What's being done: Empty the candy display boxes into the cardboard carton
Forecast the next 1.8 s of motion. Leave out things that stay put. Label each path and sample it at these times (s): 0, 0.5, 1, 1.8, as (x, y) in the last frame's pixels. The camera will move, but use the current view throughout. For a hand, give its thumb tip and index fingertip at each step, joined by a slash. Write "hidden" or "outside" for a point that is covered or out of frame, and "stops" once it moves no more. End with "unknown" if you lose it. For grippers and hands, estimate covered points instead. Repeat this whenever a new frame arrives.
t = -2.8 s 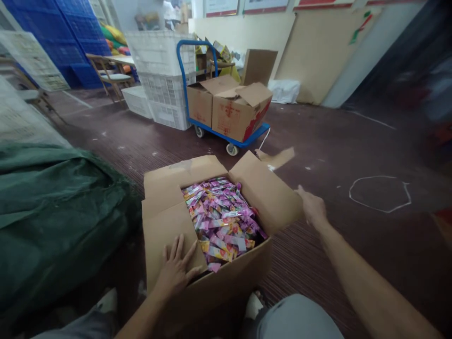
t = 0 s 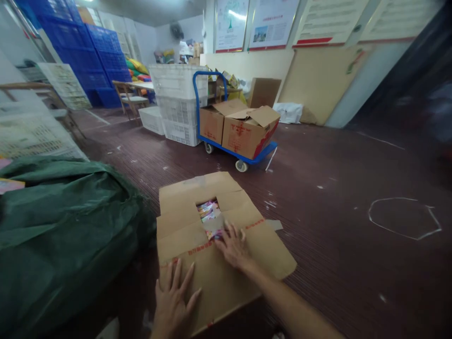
cardboard carton of candy packets: (215, 250) (216, 245) (215, 243) (224, 256)
left hand: (194, 290)/(192, 267) (201, 305)/(196, 277) (197, 305)/(197, 275) (190, 299)/(188, 273)
right hand: (217, 238)/(218, 229) (210, 241)/(217, 243) (251, 169)/(238, 180) (229, 215)/(229, 212)

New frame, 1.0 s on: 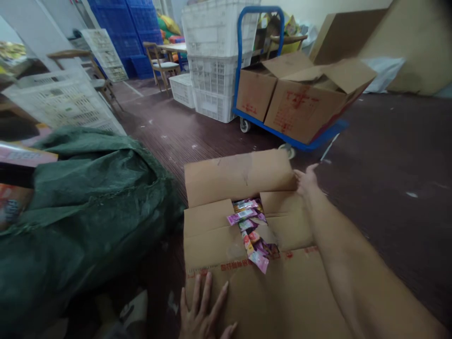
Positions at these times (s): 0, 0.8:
cardboard carton of candy packets: (251, 254) (261, 273)
left hand: (223, 318)/(225, 286) (215, 311)/(214, 280)
right hand: (317, 162)/(287, 173) (272, 221)/(271, 215)

